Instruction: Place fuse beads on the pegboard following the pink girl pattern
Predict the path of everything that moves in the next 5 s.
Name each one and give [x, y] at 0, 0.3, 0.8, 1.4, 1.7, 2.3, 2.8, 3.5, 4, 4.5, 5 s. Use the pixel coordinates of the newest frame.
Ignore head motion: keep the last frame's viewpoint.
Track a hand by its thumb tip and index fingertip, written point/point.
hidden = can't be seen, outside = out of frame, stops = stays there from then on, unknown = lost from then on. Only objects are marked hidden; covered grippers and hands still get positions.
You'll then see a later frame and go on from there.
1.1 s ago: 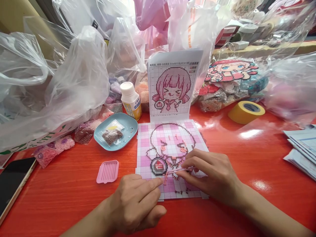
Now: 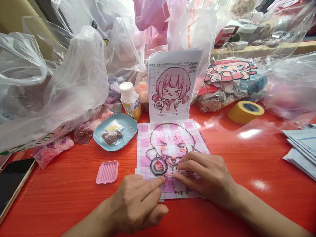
pink tweezers: [177, 172] [177, 173] [187, 182] [187, 181] [187, 181] [186, 181] [182, 174] [176, 172] [176, 173] [178, 171] [188, 180]
left hand: [166, 210]/[163, 199] [167, 211]/[162, 199] [168, 215]/[163, 200] [168, 217]/[162, 201] [168, 217]/[161, 201] [168, 217]/[162, 201] [167, 217]/[162, 201] [165, 211]/[161, 199] [166, 210]/[162, 199] [166, 210]/[162, 199] [166, 213]/[162, 200]
right hand: [176, 171]/[182, 171] [176, 172]/[181, 171] [184, 184]/[189, 181] [184, 183]/[191, 181] [184, 183]/[191, 181] [183, 183]/[190, 181] [180, 174]/[187, 173] [174, 171]/[182, 172] [174, 171]/[181, 171] [179, 170]/[184, 170] [186, 183]/[192, 181]

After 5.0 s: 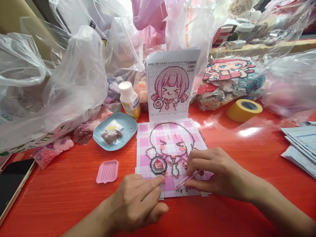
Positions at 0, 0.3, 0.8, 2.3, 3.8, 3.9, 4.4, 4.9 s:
pink tweezers: [188, 178] [187, 179] [187, 179] [185, 173] [177, 170] stops
left hand: [166, 211]/[162, 198] [166, 210]/[162, 198] [166, 210]/[161, 197] [165, 201]/[162, 196] [164, 200]/[161, 197] stops
right hand: [185, 181]/[191, 179] [184, 181]/[191, 180] [183, 180]/[191, 179] [182, 174]/[189, 173] [176, 168]/[183, 170] [175, 168]/[182, 170] [173, 170]/[179, 170] [173, 170]/[179, 170]

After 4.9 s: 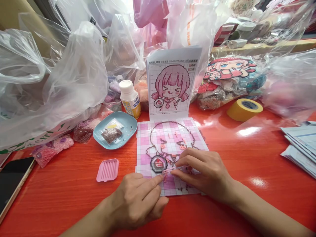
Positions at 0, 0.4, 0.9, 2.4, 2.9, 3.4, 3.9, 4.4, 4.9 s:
left hand: [164, 197]/[163, 194] [164, 197]/[162, 195] [164, 196]/[161, 194] [160, 187]/[161, 186] [161, 187]/[161, 187] [161, 188]/[161, 187] [161, 187]/[161, 187] [161, 190]/[160, 189] [164, 194]/[161, 192]

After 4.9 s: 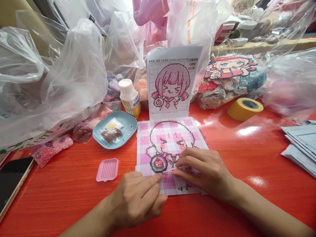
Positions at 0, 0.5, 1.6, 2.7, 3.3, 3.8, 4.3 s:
pink tweezers: [175, 170] [175, 170] [190, 177] [186, 165] [175, 168] stops
right hand: [173, 170]/[180, 169] [173, 169]/[179, 168] [186, 181]/[193, 178] [183, 167]/[188, 167] [173, 168]/[178, 168] stops

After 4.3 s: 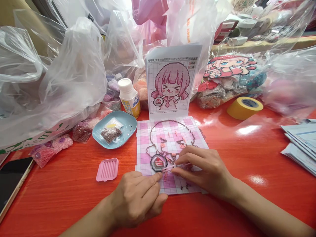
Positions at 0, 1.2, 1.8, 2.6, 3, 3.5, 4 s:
pink tweezers: [176, 167] [180, 163] [181, 162] [195, 175] stops
left hand: [164, 194]/[160, 192] [165, 197]/[163, 195] [167, 201]/[166, 192] [169, 205]/[167, 194] stops
right hand: [173, 167]/[178, 166] [178, 162]/[182, 162] [181, 164]/[185, 163] [192, 179]/[197, 176] [191, 182]/[197, 177] stops

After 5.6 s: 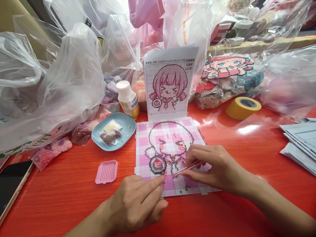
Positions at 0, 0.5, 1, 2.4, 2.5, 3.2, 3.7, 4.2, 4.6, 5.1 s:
pink tweezers: [187, 169] [179, 168] [177, 170] [178, 169] [180, 168] [192, 179] [192, 179] [191, 176] [187, 173] [183, 169]
right hand: [183, 171]/[190, 170] [177, 167]/[185, 168] [175, 169]/[182, 170] [176, 168]/[183, 168] [179, 169]/[185, 168] [189, 186]/[196, 181] [189, 185]/[196, 179] [188, 181]/[195, 177] [183, 175]/[191, 173] [180, 171]/[188, 169]

